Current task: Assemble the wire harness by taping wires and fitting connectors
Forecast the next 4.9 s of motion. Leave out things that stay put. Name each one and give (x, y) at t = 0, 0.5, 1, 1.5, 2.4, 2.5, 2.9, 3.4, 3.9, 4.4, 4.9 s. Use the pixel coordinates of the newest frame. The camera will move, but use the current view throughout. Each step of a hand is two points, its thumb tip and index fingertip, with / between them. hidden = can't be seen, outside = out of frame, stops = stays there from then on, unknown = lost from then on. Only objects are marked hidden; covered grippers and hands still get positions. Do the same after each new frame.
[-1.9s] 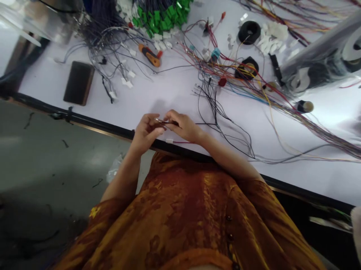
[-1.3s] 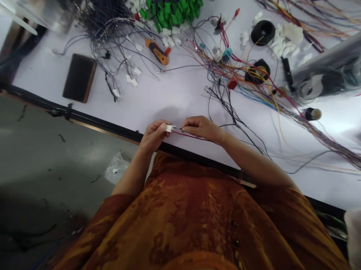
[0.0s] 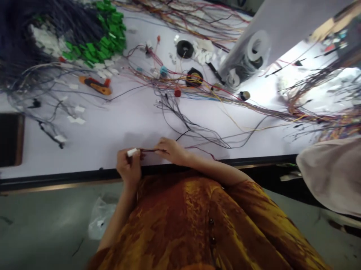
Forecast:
white connector with wire lead: (133, 152) (122, 151) hidden hidden (123, 162) stops
branched black wire: (188, 130) (183, 138) stops
branched red wire with white plugs: (195, 84) (195, 84) (195, 84) (220, 93) (232, 91) (230, 91) (220, 80) (229, 39) outside (255, 38) (275, 50)
left hand: (139, 151)/(137, 151) (126, 156)/(127, 154) (143, 141)/(145, 126) (197, 133)/(192, 130) (166, 145)/(163, 144) (166, 145)/(163, 144) (169, 143)/(167, 143) (179, 141)/(179, 142) (190, 124)/(193, 119) (205, 158)/(204, 161) (207, 153)/(207, 154)
right hand: (153, 152)/(151, 153) (202, 116)/(197, 117) (227, 107)/(227, 100) (270, 106)/(265, 105) (230, 97)/(227, 94) (228, 97)/(225, 96) (221, 80)/(220, 79) unknown

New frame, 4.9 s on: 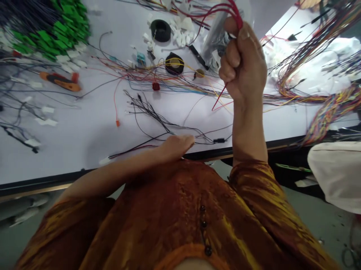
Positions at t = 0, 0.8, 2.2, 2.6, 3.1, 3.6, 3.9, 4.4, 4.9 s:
branched black wire: (169, 131) (174, 116) (158, 128) stops
branched red wire with white plugs: (238, 18) (244, 21) (242, 43) (228, 47) (218, 51) (192, 67) (169, 112) (165, 114) (164, 112)
bundle of long multicolored wires: (192, 88) (192, 88) (192, 88) (191, 84) (190, 68) (194, 72) stops
left hand: (189, 145)/(190, 146) (172, 117)/(173, 119) (182, 69)/(180, 75) (157, 100)/(158, 93) (157, 69)/(147, 54) (145, 60)/(153, 69) (143, 82)/(154, 76) (26, 25)/(79, 71) (60, 133)/(84, 161)
right hand: (241, 27)/(225, 33) (251, 24)/(235, 39) (245, 49)/(231, 57) (233, 52)/(220, 62) (222, 56)/(212, 62) (191, 72)/(184, 73) (171, 117)/(165, 118) (173, 122)/(166, 122) (183, 91)/(188, 100)

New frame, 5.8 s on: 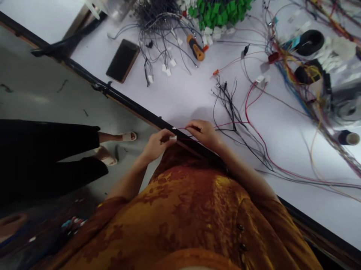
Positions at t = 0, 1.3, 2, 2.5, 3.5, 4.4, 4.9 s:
white connector with wire lead: (173, 138) (187, 126) (185, 123) (191, 119) (177, 128) stops
branched red wire with white plugs: (248, 122) (255, 119) (252, 119) (245, 124) (249, 125) stops
branched yellow wire: (313, 139) (313, 139) (313, 139) (313, 139) outside hidden (309, 116)
left hand: (176, 141)/(173, 139) (187, 117)/(188, 127) (191, 124)/(189, 123) (202, 124)/(197, 122) (291, 93)/(304, 85) (300, 60)/(299, 54) outside/(337, 58)
right hand: (187, 129)/(186, 132) (196, 129)/(196, 135) (194, 127)/(191, 130) (245, 136)/(248, 128) outside outside (277, 149)/(264, 151)

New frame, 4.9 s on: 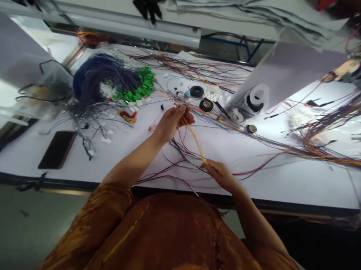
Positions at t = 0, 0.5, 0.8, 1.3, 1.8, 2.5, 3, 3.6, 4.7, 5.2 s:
white connector with wire lead: (130, 185) (130, 185) (130, 185) (130, 185) (130, 185) (124, 178) (126, 167) (129, 169) (122, 162) (122, 162)
branched black wire: (185, 158) (185, 158) (185, 158) (185, 158) (185, 158) (185, 158) (185, 158) (185, 158) (183, 159) (158, 137)
branched red wire with white plugs: (192, 154) (192, 154) (192, 154) (192, 154) (192, 154) (192, 154) (192, 154) (192, 154) (187, 151) (184, 147)
branched yellow wire: (197, 143) (188, 150) (184, 160) (194, 152) (192, 160) (183, 158) (188, 149) (189, 148) (198, 148) (197, 145)
left hand: (186, 102)/(190, 111) (112, 123)/(132, 134) (91, 137)/(114, 142) (118, 142)/(133, 148) (124, 164)/(128, 169) (125, 178)/(128, 173) (121, 165)/(128, 163) (127, 168)/(131, 165) (131, 160)/(129, 163) (132, 160)/(128, 163)
right hand: (204, 166)/(200, 171) (211, 157)/(211, 158) (204, 167)/(203, 167) (233, 149)/(227, 157) unknown

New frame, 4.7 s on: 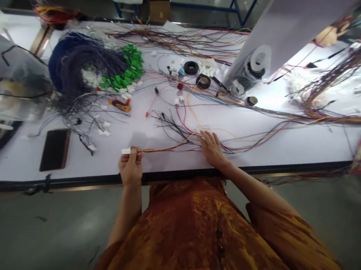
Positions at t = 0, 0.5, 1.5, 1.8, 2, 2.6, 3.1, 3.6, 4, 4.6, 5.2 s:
white connector with wire lead: (126, 151) (127, 151) (123, 150) (123, 153) (120, 150) (120, 148) (120, 145) (128, 148) (135, 160) (123, 156) (117, 138)
branched black wire: (188, 140) (159, 120) (159, 120) (159, 120) (180, 139) (180, 136) (181, 135) (185, 131) (191, 137) (202, 142) (187, 134)
branched red wire with white plugs: (191, 132) (187, 129) (180, 122) (185, 130) (187, 131) (187, 129) (187, 128) (188, 127) (190, 128) stops
black tape roll with tan core: (203, 82) (203, 82) (153, 139) (150, 144) (145, 161) (146, 157) (150, 152) (167, 136) (160, 133) (171, 129) (162, 140)
left hand: (135, 147)/(134, 151) (137, 148)/(133, 152) (135, 150)/(133, 148) (135, 151)/(133, 150) (131, 148)/(132, 149) (130, 145)/(129, 148) (131, 141)/(130, 146) (150, 144)/(150, 142) (158, 146)/(160, 146) (149, 143)/(153, 145) (156, 136)/(160, 136)
right hand: (204, 145)/(195, 138) (250, 124)/(251, 120) (150, 133)/(146, 130) (145, 139)/(140, 139) (149, 168)/(143, 162) (153, 163)/(146, 153) (158, 160)/(154, 148) (168, 134)/(170, 128) (163, 141)/(162, 132) (170, 128)/(171, 122) (173, 154)/(170, 144)

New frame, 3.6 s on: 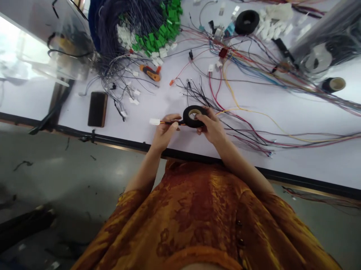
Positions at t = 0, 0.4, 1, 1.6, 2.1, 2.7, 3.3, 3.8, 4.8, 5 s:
white connector with wire lead: (155, 121) (159, 135) (148, 128) (144, 109) (168, 148) (146, 129) (180, 164) (155, 127) (143, 137) (138, 129)
branched black wire: (217, 114) (224, 123) (238, 132) (219, 118) (237, 125) (242, 127) (238, 125) (210, 104) (208, 109) (227, 121)
branched red wire with white plugs: (222, 110) (224, 111) (229, 114) (226, 112) (233, 116) (238, 119) (226, 117) (248, 122) (239, 119) (232, 115)
black tape roll with tan core: (195, 116) (188, 112) (200, 108) (188, 120) (199, 113) (210, 111) (193, 125) (215, 115) (208, 122) (206, 124)
left hand: (176, 121)/(176, 119) (185, 125)/(187, 126) (176, 120)/(180, 123) (185, 113)/(188, 115) (197, 129)/(198, 129) (188, 120)/(189, 120) (202, 140)/(205, 141) (198, 124)/(197, 121) (200, 118)/(197, 121) (205, 118)/(203, 118)
right hand: (197, 114)/(200, 107) (190, 121)/(191, 111) (201, 107)/(203, 100) (199, 137)/(197, 126) (204, 108)/(205, 102) (208, 116)/(210, 102) (192, 125)/(195, 116) (222, 115)/(221, 107) unknown

